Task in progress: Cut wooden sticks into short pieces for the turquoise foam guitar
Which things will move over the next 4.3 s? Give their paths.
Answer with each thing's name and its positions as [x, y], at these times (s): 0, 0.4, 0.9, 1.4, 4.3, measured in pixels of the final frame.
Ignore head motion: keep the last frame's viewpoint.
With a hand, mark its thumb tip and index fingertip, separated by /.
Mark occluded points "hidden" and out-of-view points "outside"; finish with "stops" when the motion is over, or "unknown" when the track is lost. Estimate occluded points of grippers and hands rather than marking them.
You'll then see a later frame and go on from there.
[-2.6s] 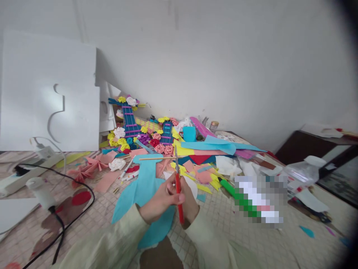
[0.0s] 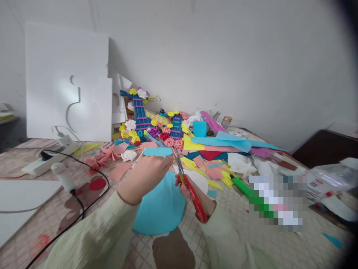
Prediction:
left hand: [169, 163]/[170, 164] [164, 165]/[171, 162] [166, 166]/[174, 162] [197, 187]/[190, 160] [172, 161]/[171, 161]
right hand: [178, 184]/[175, 179] [178, 184]/[176, 180] [179, 194]/[182, 190] unknown

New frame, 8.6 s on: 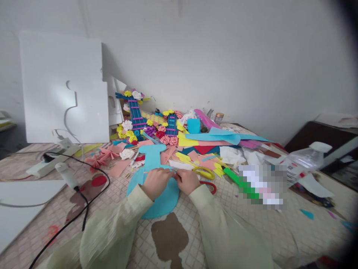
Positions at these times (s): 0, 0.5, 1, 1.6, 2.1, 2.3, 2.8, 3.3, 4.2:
long thin wooden stick: [159, 171] [153, 180] [155, 181] [156, 181] [158, 181] [159, 182] [153, 182] [153, 181] [154, 178]
left hand: [168, 178]/[172, 178] [164, 182]/[166, 181] [161, 184]/[164, 185] [169, 186]/[168, 180] [173, 187]/[170, 180] [173, 185]/[170, 179] [161, 186]/[164, 185] [159, 183]/[164, 182] [166, 181]/[166, 177]
right hand: [175, 175]/[176, 179] [169, 178]/[171, 180] [169, 180]/[171, 182] [173, 177]/[173, 177] [171, 178]/[174, 175] [172, 176]/[173, 175] [168, 183]/[170, 183] [168, 180]/[170, 181] [183, 173]/[180, 181]

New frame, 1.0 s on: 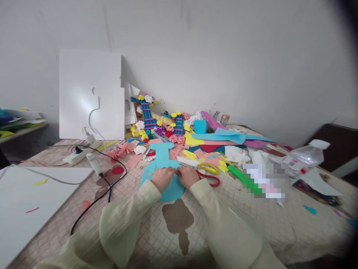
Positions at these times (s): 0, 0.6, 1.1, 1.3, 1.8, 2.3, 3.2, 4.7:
left hand: [170, 174]/[173, 175] [178, 176]/[176, 172] [181, 177]/[178, 172] [181, 176]/[179, 170] [171, 175]/[173, 175] [169, 173]/[173, 173] [175, 172]/[175, 169] [150, 159]/[151, 160]
right hand: [177, 172]/[178, 174] [181, 170]/[180, 171] [179, 171]/[181, 169] [180, 169]/[181, 168] [177, 173]/[178, 174] [177, 172]/[178, 173] [190, 164]/[187, 172] [185, 168]/[184, 170]

